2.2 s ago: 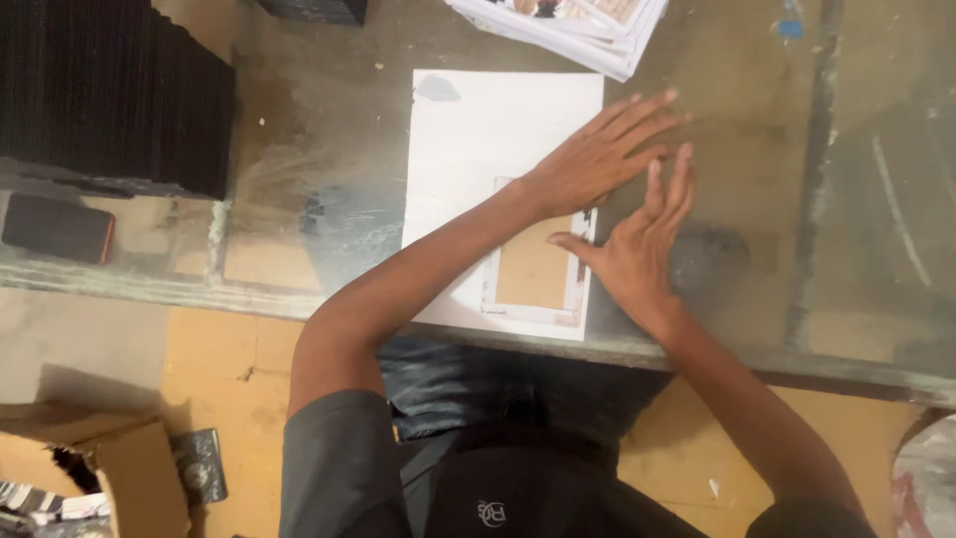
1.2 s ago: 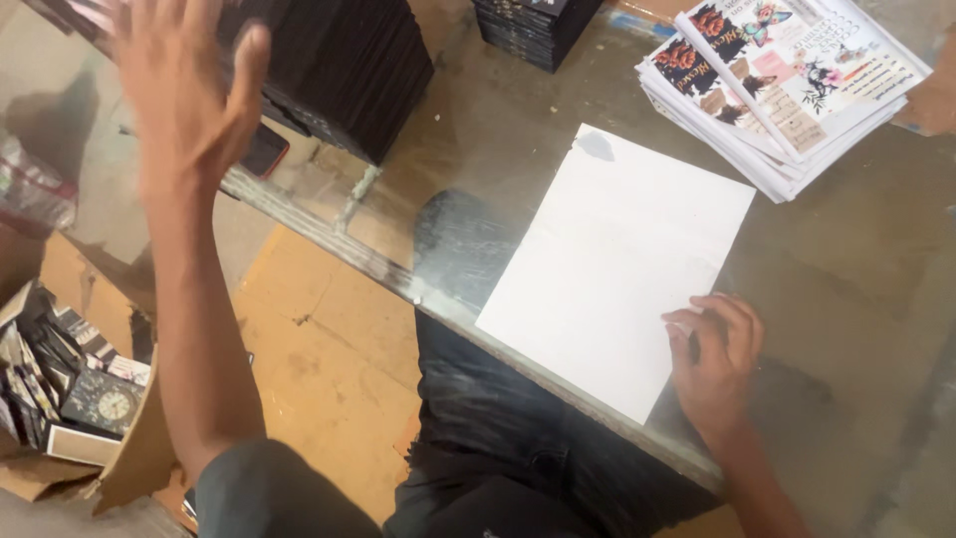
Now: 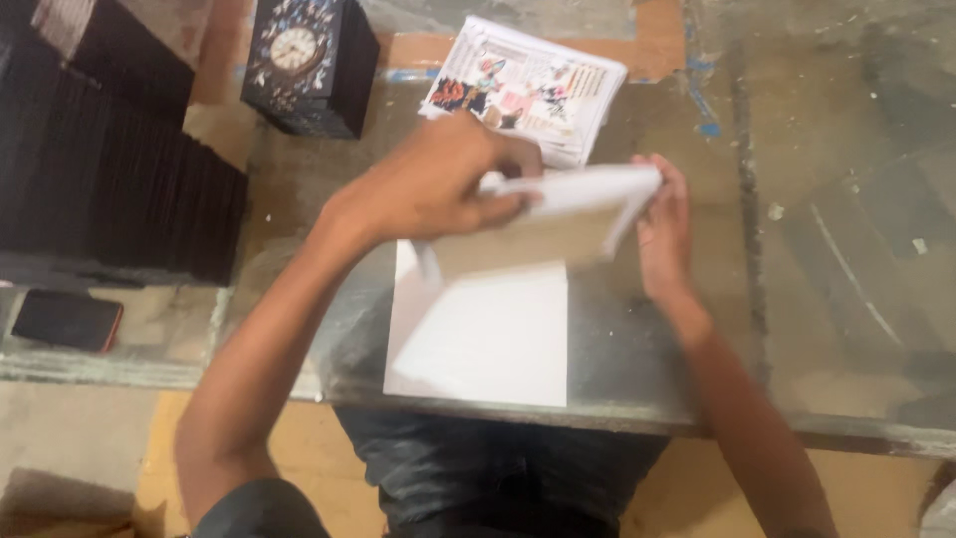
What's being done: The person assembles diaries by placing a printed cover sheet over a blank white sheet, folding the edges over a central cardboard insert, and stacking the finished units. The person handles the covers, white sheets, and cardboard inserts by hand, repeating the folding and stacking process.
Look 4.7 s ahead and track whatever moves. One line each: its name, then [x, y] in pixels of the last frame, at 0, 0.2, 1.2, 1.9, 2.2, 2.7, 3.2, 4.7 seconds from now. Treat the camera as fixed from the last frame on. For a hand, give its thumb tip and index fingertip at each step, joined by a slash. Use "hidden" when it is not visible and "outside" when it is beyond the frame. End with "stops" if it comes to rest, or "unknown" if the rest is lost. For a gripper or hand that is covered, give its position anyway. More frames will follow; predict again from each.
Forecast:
floral printed cover with cardboard insert: [535, 209] [533, 311] [506, 245] [503, 248] [347, 245] [306, 306] [352, 330] [482, 287]
floral printed cover with cardboard insert: [530, 235] [532, 328] [531, 266] [543, 259] [537, 255] [577, 216] [520, 156] [520, 156]
left hand: [519, 200]/[520, 187] [535, 269]/[528, 274] [522, 283]/[531, 263] [497, 275]/[509, 259] [276, 262]/[297, 268] [238, 322]/[254, 313] [347, 340]/[346, 327] [461, 274]/[473, 256]
right hand: [666, 187]/[644, 155] [698, 186]/[648, 162] [545, 267]/[557, 240] [558, 283]/[575, 234] [596, 273]/[605, 233] [597, 208]/[608, 190] [577, 154]/[680, 90] [511, 286]/[488, 256]

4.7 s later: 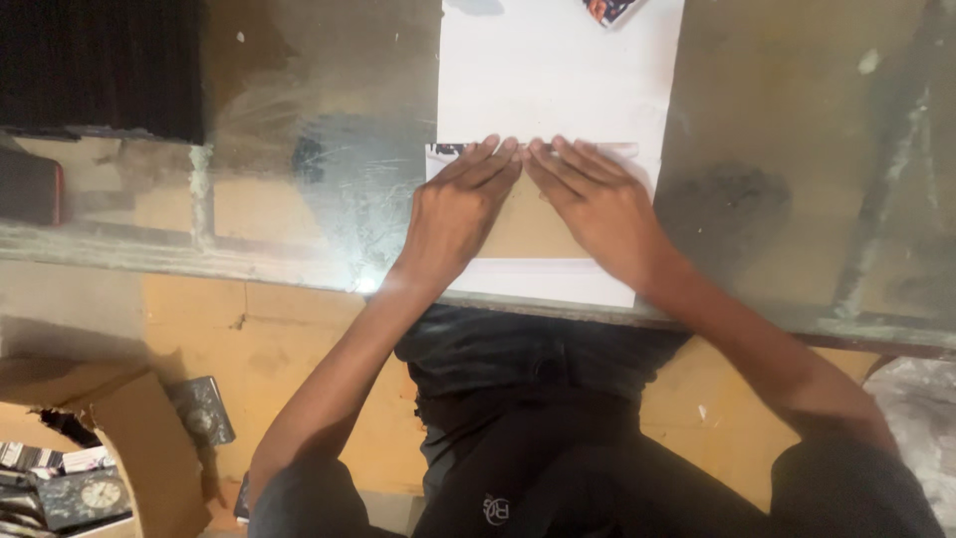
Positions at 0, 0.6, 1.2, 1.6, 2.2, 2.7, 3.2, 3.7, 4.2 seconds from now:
floral printed cover with cardboard insert: [530, 206] [526, 207] [537, 134] [543, 259] [570, 219] [560, 208] [570, 195] [556, 258] [543, 241]
left hand: [497, 183]/[514, 159] [436, 197]/[419, 141] [495, 187]/[490, 161] [470, 237]/[511, 125] [497, 221]/[533, 180] [427, 235]/[439, 198] [534, 162]/[501, 148] [534, 180]/[559, 176] [505, 146]/[530, 164]
right hand: [558, 199]/[533, 159] [578, 219]/[652, 134] [587, 237]/[608, 173] [635, 256]/[628, 221] [596, 207]/[587, 181] [594, 225]/[654, 128] [550, 271]/[625, 149] [611, 187]/[634, 125] [610, 152]/[597, 172]

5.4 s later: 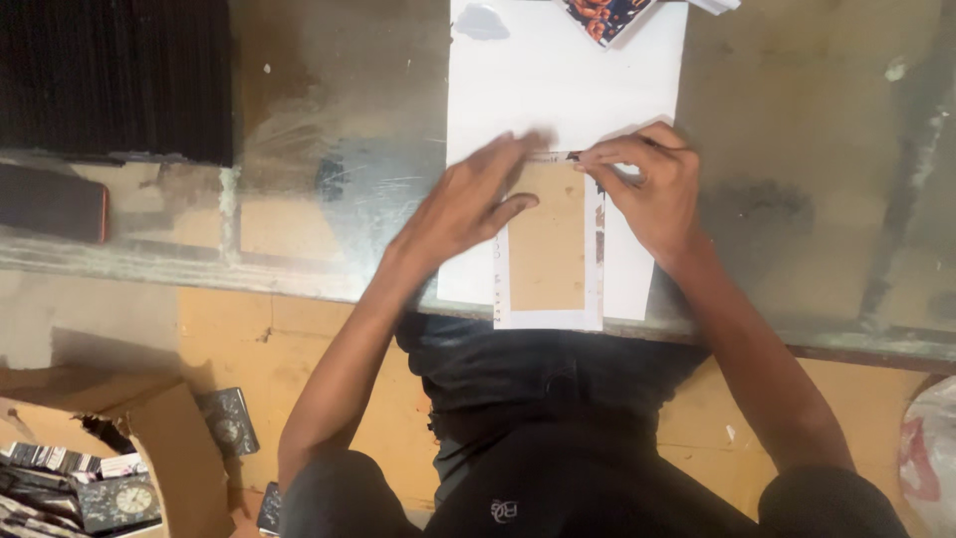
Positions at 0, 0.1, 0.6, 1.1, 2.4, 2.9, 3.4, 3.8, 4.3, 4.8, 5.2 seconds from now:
floral printed cover with cardboard insert: [547, 239] [550, 242] [549, 239] [549, 233] [526, 238] [525, 215] [565, 287] [561, 230] [565, 208] [569, 214] [569, 226]
floral printed cover with cardboard insert: [606, 16] [606, 16] [606, 16] [606, 16] [606, 16] outside outside outside stops
left hand: [537, 201]/[542, 136] [538, 201]/[543, 152] [533, 206]/[549, 161] [538, 153]/[544, 148] [569, 135]/[515, 150] [461, 261]/[462, 231] [485, 323]/[486, 275] [512, 308]/[499, 214] [501, 142]/[537, 152] [527, 138]/[543, 154] [524, 151]/[538, 153]
right hand: [584, 165]/[589, 153] [571, 184]/[582, 143] [574, 218]/[572, 132] [579, 207]/[572, 168] [554, 301]/[619, 171] [573, 58]/outside outside [639, 161]/[616, 126] [637, 117]/[622, 143] [621, 125]/[620, 140] [614, 128]/[616, 136]

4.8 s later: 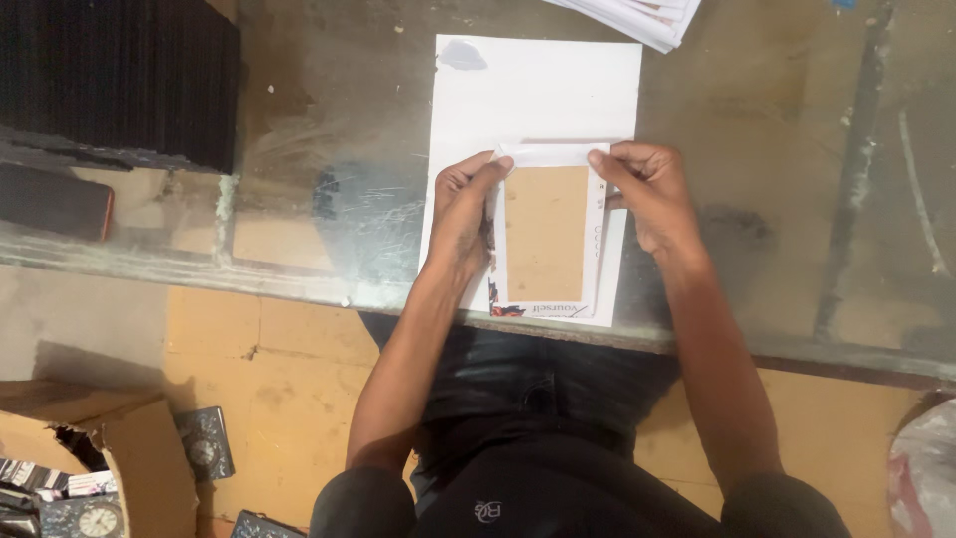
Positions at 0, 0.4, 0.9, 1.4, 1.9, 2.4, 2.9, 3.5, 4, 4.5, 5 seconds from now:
floral printed cover with cardboard insert: [547, 232] [548, 244] [550, 248] [552, 242] [546, 243] [548, 233] [551, 229] [534, 242] [535, 230] [511, 182] outside
left hand: [507, 160]/[522, 174] [505, 172]/[518, 175] [503, 180]/[520, 182] [503, 173]/[518, 172] [494, 181]/[505, 155] [518, 201]/[527, 165] [508, 74]/[510, 46] [554, 86]/[575, 24] [572, 63]/outside [498, 112]/[491, 122] outside
right hand: [593, 153]/[593, 167] [587, 156]/[590, 165] [606, 141]/[579, 169] [588, 149]/[577, 170] [573, 185]/[569, 174] [557, 231]/[548, 157] [557, 219]/[549, 168] [535, 229]/[595, 116] [531, 244]/[614, 118] [528, 274]/[581, 198] [553, 247]/[603, 153]

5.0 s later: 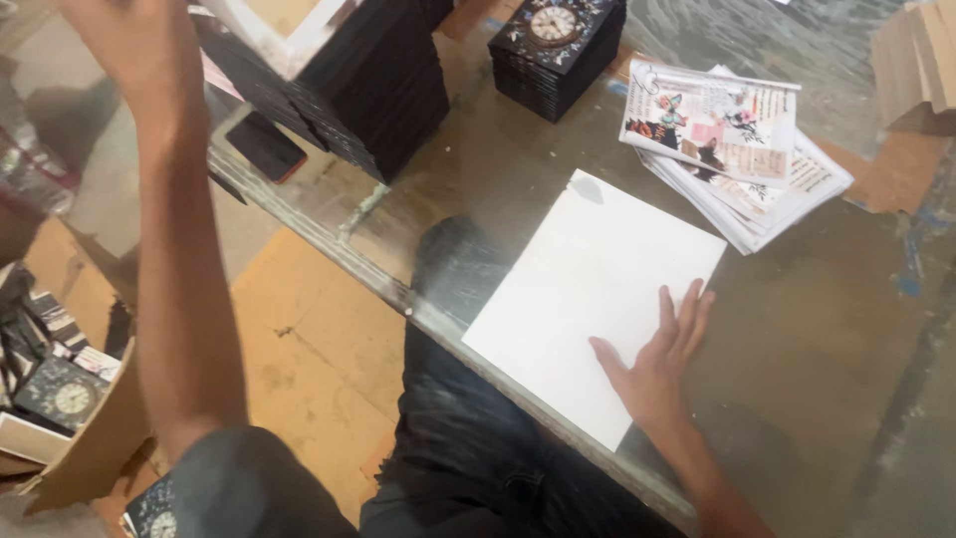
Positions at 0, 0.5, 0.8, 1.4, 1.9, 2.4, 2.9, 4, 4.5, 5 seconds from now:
floral printed cover with cardboard insert: [284, 15] outside outside stops
floral printed cover with cardboard insert: [708, 121] [708, 121] [708, 121] [708, 121] [712, 126] [566, 355] [562, 319] [585, 282] [589, 296] [561, 303]
left hand: outside [272, 29]/outside [237, 29]/outside [496, 89]/[494, 41] [671, 145]/[702, 134] [543, 317]/[595, 298] [535, 284]/[575, 263] [556, 282]/[586, 263] [558, 297]/[535, 232] [589, 257]/[569, 255]
right hand: [591, 346]/[667, 292] [597, 341]/[664, 287] [608, 401]/[577, 335] [635, 341]/[594, 306] [651, 315]/[609, 292] [719, 301]/[663, 286] [613, 298]/[617, 276] [589, 302]/[625, 250] [594, 310]/[678, 263] [577, 323]/[652, 280]

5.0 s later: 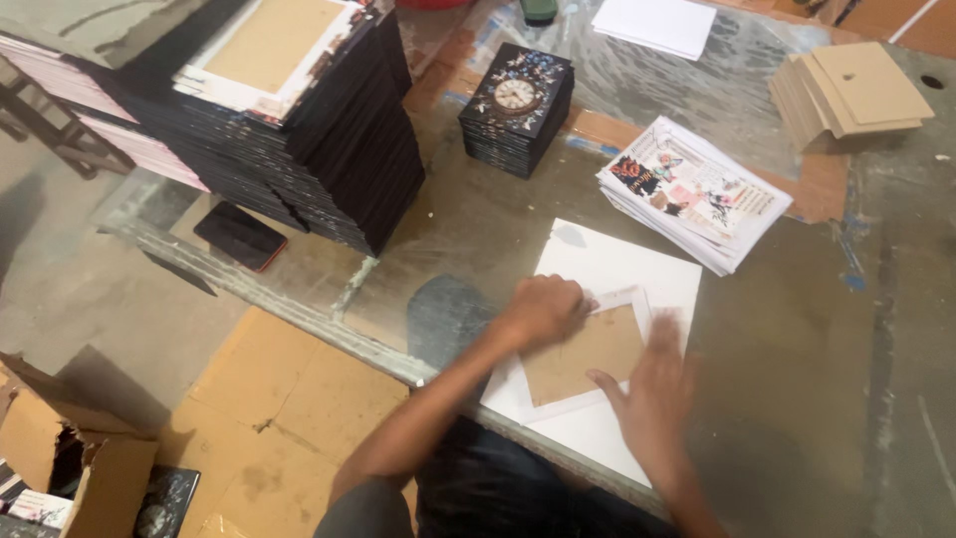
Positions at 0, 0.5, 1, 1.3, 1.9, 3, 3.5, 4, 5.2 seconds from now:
floral printed cover with cardboard insert: [583, 356] [611, 414] [626, 377] [616, 361] [637, 358] [632, 367] [600, 383] [603, 388] [592, 425]
left hand: [598, 306]/[576, 306] [576, 373]/[632, 323] [582, 351]/[608, 328] [582, 351]/[604, 336] [616, 346]/[632, 307] [621, 350]/[615, 356] [582, 300]/[602, 321] [592, 310]/[606, 327] [587, 368]/[615, 325]
right hand: [598, 371]/[663, 320] [636, 410]/[636, 386] [670, 372]/[661, 357] [617, 395]/[641, 342] [586, 398]/[636, 333] [680, 385]/[779, 375] [672, 339]/[647, 345] [667, 342]/[651, 346] [639, 378]/[637, 364]

